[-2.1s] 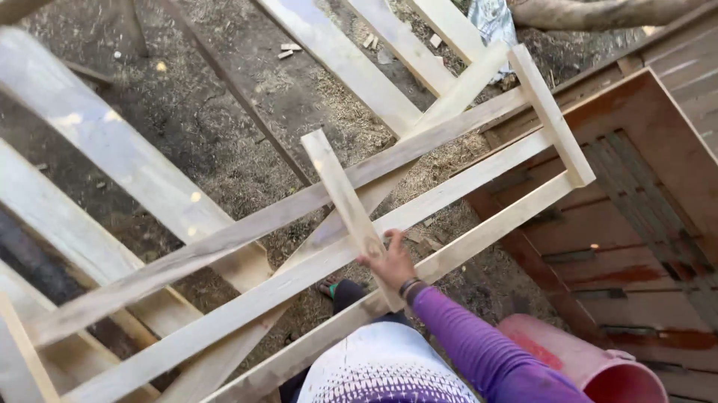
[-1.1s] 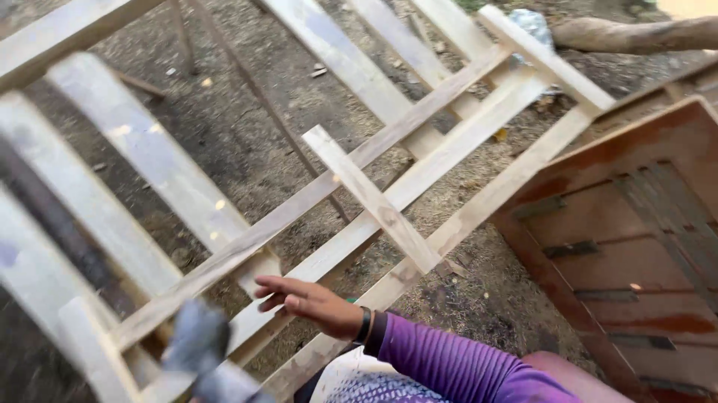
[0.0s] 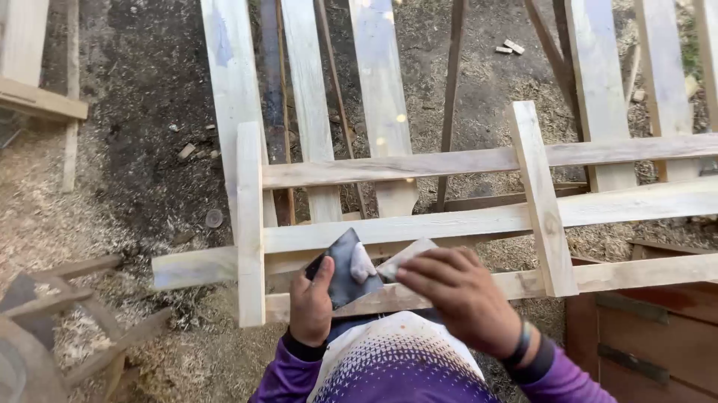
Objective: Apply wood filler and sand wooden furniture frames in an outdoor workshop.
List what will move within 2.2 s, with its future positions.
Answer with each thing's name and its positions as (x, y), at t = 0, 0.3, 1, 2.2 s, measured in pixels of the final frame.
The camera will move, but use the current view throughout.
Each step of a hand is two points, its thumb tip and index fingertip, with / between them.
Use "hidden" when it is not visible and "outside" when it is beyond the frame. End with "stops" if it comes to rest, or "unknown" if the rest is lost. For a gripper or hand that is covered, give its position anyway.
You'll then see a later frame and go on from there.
metal putty plate with filler: (346, 270) (311, 247) (235, 235) (206, 244)
thin metal scraper blade: (407, 260) (363, 265) (414, 205) (393, 188)
left hand: (327, 256)/(349, 262) (291, 239)/(308, 234) (213, 223)/(224, 216) (181, 232)/(195, 227)
right hand: (422, 292)/(398, 268) (367, 296)/(338, 279) (410, 223)/(396, 206) (386, 196)/(388, 185)

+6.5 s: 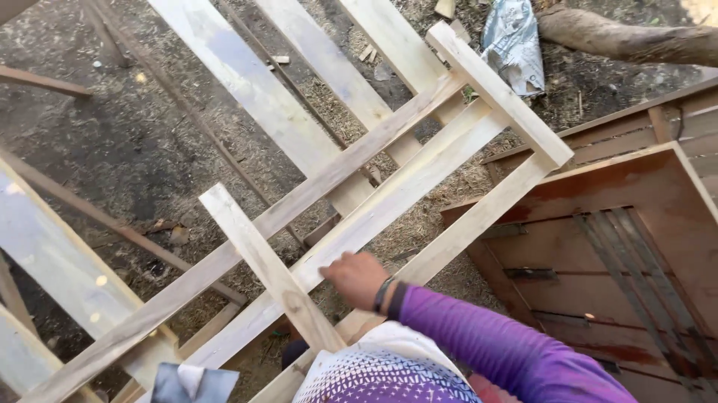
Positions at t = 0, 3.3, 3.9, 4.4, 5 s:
metal putty plate with filler: hidden hidden hidden (248, 376) (355, 337)
thin metal scraper blade: hidden (405, 216) (431, 185) (413, 231) (377, 323)
right hand: (341, 279)/(325, 271) (410, 229)/(384, 223) (443, 206)/(413, 194) (422, 200)/(421, 195) (370, 291)/(346, 289)

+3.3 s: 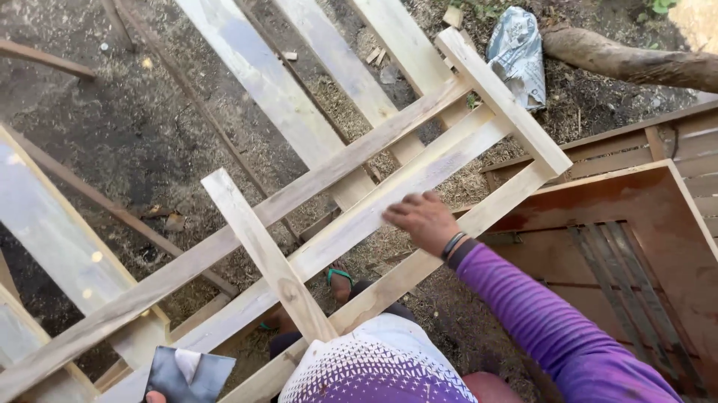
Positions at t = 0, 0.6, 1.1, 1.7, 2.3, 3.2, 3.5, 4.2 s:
metal putty plate with filler: hidden hidden (244, 362) (347, 319) (299, 334) (223, 389) outside outside
thin metal scraper blade: (402, 209) (428, 179) (409, 222) (370, 309) (314, 362) (280, 244) (250, 209) (245, 202)
right hand: (407, 222)/(381, 216) (440, 200)/(411, 187) (420, 194)/(418, 189) (365, 278)/(341, 277) (346, 375)/(321, 390) (304, 243)/(278, 271) (272, 206)/(253, 228) (265, 203)/(245, 217)

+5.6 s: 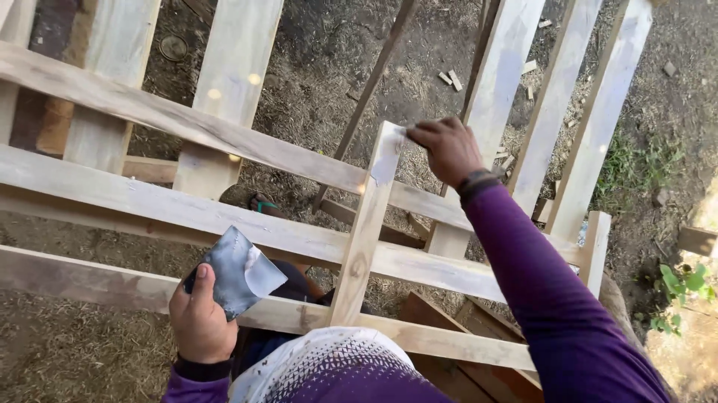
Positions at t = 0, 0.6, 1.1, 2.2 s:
thin metal scraper blade: (408, 137) (394, 184) (410, 167) (466, 264)
left hand: (199, 266)/(224, 260) (192, 263)/(217, 254) (192, 269)/(210, 260) (193, 280)/(212, 265)
right hand: (424, 141)/(404, 135) (402, 195)/(381, 183) (414, 167)/(399, 165) (481, 273)/(474, 265)

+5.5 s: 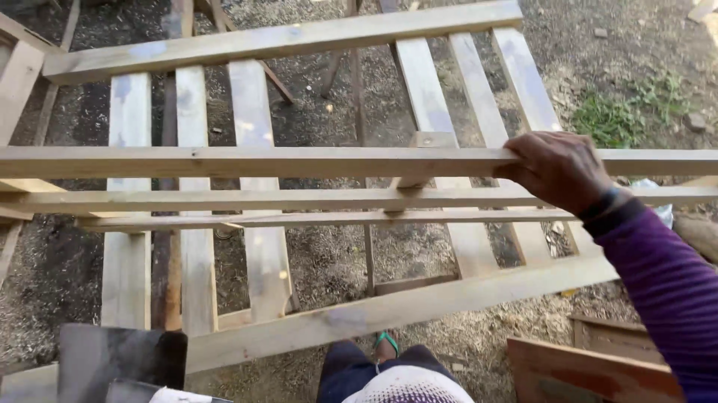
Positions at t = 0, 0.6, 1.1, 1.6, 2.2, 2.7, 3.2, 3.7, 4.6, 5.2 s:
small slatted wooden frame: (402, 198) (371, 219) (408, 231) (393, 219) stops
metal putty plate with filler: hidden hidden hidden hidden (403, 233) (399, 191) (352, 206) (340, 228) (337, 230) (330, 237)
thin metal scraper blade: hidden hidden hidden hidden (427, 178) (436, 145) (415, 153) (412, 166) (402, 172) (404, 172)
right hand: (496, 171)/(514, 157) (466, 143)/(511, 144) (460, 166)/(464, 177) (461, 139)/(462, 141) (441, 170)/(430, 166) (457, 162)/(430, 157) (426, 165)/(409, 171) (425, 183)/(406, 181) (411, 171)/(394, 179) (417, 174)/(399, 184)

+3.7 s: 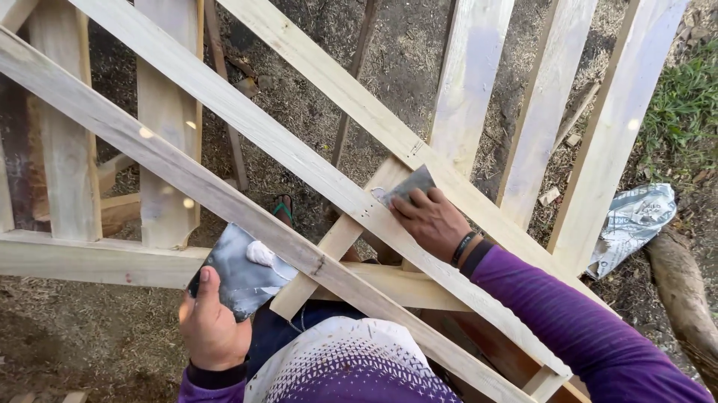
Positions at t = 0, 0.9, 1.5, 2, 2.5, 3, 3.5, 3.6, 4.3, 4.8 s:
metal putty plate with filler: (247, 270) (245, 266) (230, 273) (220, 280) (217, 279) (215, 280) (215, 283) (219, 279) stops
thin metal scraper blade: (411, 188) (394, 188) (398, 187) (404, 180) (411, 174) (417, 168) hidden hidden hidden hidden
left hand: (200, 271)/(212, 248) (201, 265)/(205, 243) (207, 276)/(198, 254) (173, 283)/(192, 262) (169, 283)/(187, 263) (168, 280)/(184, 262) (172, 283)/(187, 259) (172, 282)/(186, 260) (168, 282)/(182, 261) (170, 280)/(189, 258)
right hand: (411, 222)/(391, 204) (404, 194)/(381, 189) (411, 201)/(384, 197) (411, 188)/(392, 190) (383, 191)/(393, 189) (409, 202)/(403, 195) (406, 173)/(385, 166) (408, 174)/(381, 170) (406, 183)/(386, 189) (418, 182)/(399, 183)

